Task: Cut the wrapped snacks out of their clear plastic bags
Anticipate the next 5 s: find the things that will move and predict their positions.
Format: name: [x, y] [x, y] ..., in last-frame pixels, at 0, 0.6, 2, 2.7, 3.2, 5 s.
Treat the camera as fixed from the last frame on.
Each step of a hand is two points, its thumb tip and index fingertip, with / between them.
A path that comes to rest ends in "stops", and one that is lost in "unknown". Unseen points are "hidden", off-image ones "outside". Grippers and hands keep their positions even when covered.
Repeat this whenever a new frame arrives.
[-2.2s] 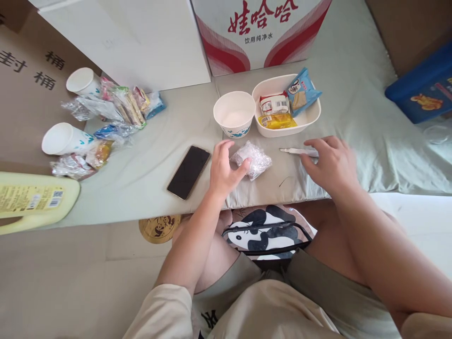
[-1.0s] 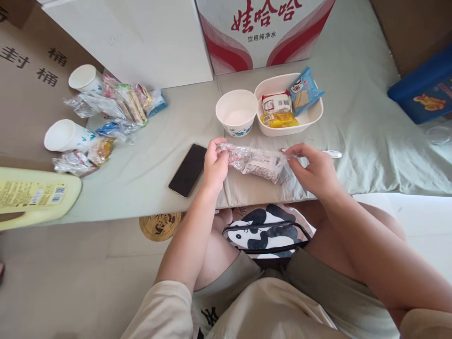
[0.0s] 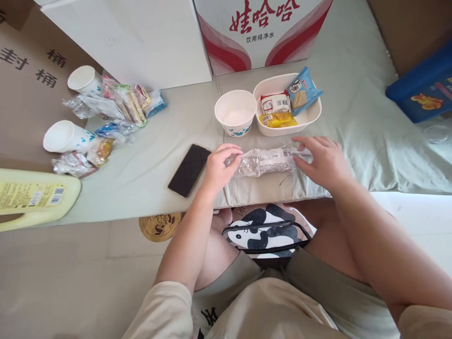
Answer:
clear plastic bag: [264, 162] [262, 175] [266, 166] [256, 170] [253, 162] [262, 160]
brown and white chocolate snack packet: [271, 162] [267, 169] [331, 90] [310, 106] stops
left hand: [241, 156]/[244, 157] [236, 185]/[239, 188] [244, 152]/[244, 157] [240, 153]/[241, 156] [235, 153]/[233, 143] [228, 173]/[232, 157]
right hand: [296, 157]/[291, 145] [305, 179]/[295, 190] [312, 110]/[338, 76] [281, 188]/[265, 169] [292, 178]/[270, 161] [308, 177]/[326, 178]

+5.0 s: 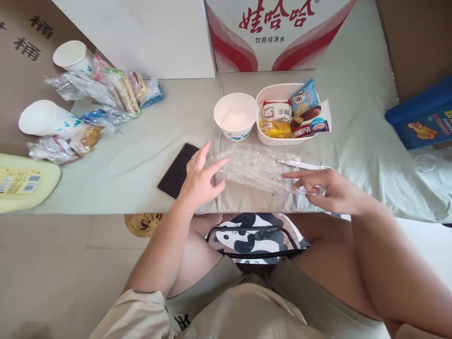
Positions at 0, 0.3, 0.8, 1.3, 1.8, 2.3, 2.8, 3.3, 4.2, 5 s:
clear plastic bag: [257, 169] [256, 176] [251, 177] [261, 180] [264, 180] [261, 184] [263, 185] [264, 184] [263, 185] [261, 183]
left hand: [221, 178]/[227, 162] [226, 177]/[229, 160] [216, 151]/[216, 140] [242, 195]/[247, 194] [240, 198]/[238, 205] [239, 206]/[238, 213] [237, 209]/[235, 217] [236, 209]/[235, 217] stops
right hand: [301, 193]/[318, 197] [300, 201]/[314, 207] [299, 203]/[315, 203] [299, 180]/[297, 179] [292, 166]/[291, 167] [272, 183]/[269, 167] [285, 170]/[288, 165] [301, 151]/[308, 152] [283, 160]/[281, 162] [258, 152]/[252, 151]

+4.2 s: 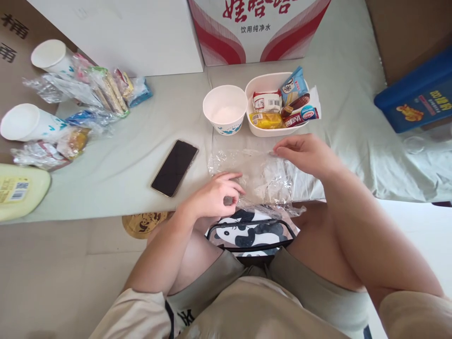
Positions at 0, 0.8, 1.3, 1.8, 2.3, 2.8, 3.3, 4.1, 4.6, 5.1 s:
clear plastic bag: [257, 177] [255, 175] [249, 176] [257, 173] [268, 161] [271, 156] [266, 158] [262, 162] [252, 165] [254, 165]
left hand: [232, 205]/[231, 211] [231, 206]/[230, 212] [232, 193]/[235, 189] [230, 184]/[228, 184] [226, 179]/[223, 166] [219, 173]/[217, 160] [217, 152]/[212, 157] [215, 158]/[216, 165] [214, 164]/[207, 169] [218, 159]/[217, 168]
right hand: [275, 151]/[273, 153] [249, 144]/[244, 144] [282, 195]/[283, 200] [291, 198]/[291, 194] [325, 161]/[328, 162] unknown

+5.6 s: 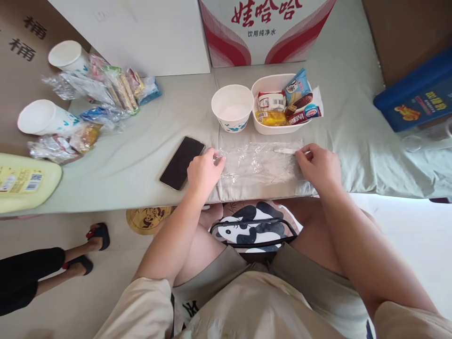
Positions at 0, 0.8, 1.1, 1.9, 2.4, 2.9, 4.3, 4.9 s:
clear plastic bag: [257, 164] [254, 183] [247, 188] [256, 161] [251, 166] [250, 162] [251, 156] [252, 157]
left hand: [222, 159]/[218, 158] [236, 172]/[235, 161] [247, 183]/[242, 173] [250, 160]/[248, 163] [241, 154]/[243, 151] [232, 153]/[231, 159] [238, 163]/[240, 147] [245, 160]/[240, 155]
right hand: [297, 153]/[298, 156] [286, 196]/[277, 167] [258, 194]/[252, 177] [275, 140]/[268, 146] [260, 160]/[260, 161] [274, 156]/[271, 164] [257, 159]/[263, 164] [263, 156]/[266, 158]

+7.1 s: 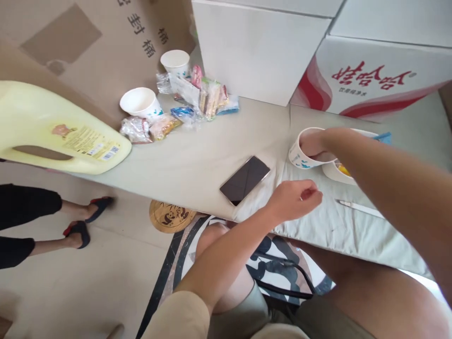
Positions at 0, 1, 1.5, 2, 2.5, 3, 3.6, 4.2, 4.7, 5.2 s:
white craft knife: [362, 208] [362, 208] [362, 208] [362, 208] [362, 208] [362, 208] [360, 203] [334, 200] [350, 215] [380, 213]
clear plastic bag: [210, 98] [203, 105] [258, 143] [332, 195] [331, 196] [319, 193] [310, 182] [316, 186] [302, 170] [314, 192]
green-edged snack bar packets: [212, 99] [204, 105] [259, 142] [332, 193] [333, 196] [321, 190] [312, 183] [315, 185] [303, 170] [315, 193]
left hand: [321, 195]/[314, 200] [312, 205]/[319, 199] [310, 199]/[310, 203] [338, 192]/[321, 171] [346, 196]/[321, 173] [336, 205]/[325, 196] [325, 185]/[296, 157] [329, 194]/[310, 172] [310, 173]/[291, 156] [314, 189]/[309, 177]
right hand: [285, 135]/[296, 139] [207, 111]/[204, 107] unknown

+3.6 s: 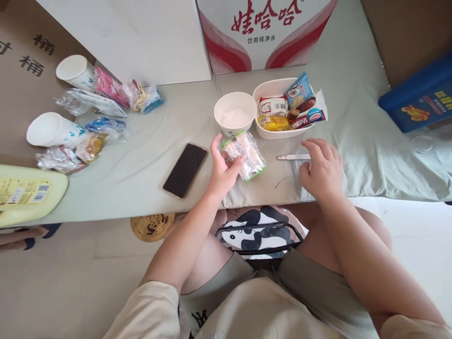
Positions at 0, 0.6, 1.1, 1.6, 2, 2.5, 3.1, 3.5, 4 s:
white craft knife: [302, 156] [265, 164] [286, 173] [308, 161] [314, 161] stops
clear plastic bag: [243, 154] [248, 157] [228, 146] [253, 163] [254, 169] [254, 162] [255, 165] [253, 169] [247, 184]
green-edged snack bar packets: [244, 154] [246, 156] [228, 146] [253, 163] [258, 171] [253, 162] [255, 163] [256, 164] [255, 172]
left hand: [244, 154]/[222, 135] [253, 161]/[237, 145] [225, 148]/[212, 137] [245, 160]/[241, 149] [234, 163]/[237, 157] [230, 158]/[226, 147] [220, 168]/[222, 170] [225, 171]/[224, 169] [237, 158]/[237, 167]
right hand: [302, 163]/[293, 146] [264, 173]/[260, 176] [285, 178]/[281, 181] [298, 167]/[296, 151] [276, 181]/[267, 180] [279, 170]/[278, 157] [293, 179]/[286, 182] [284, 175]/[280, 157] [264, 183]/[254, 164]

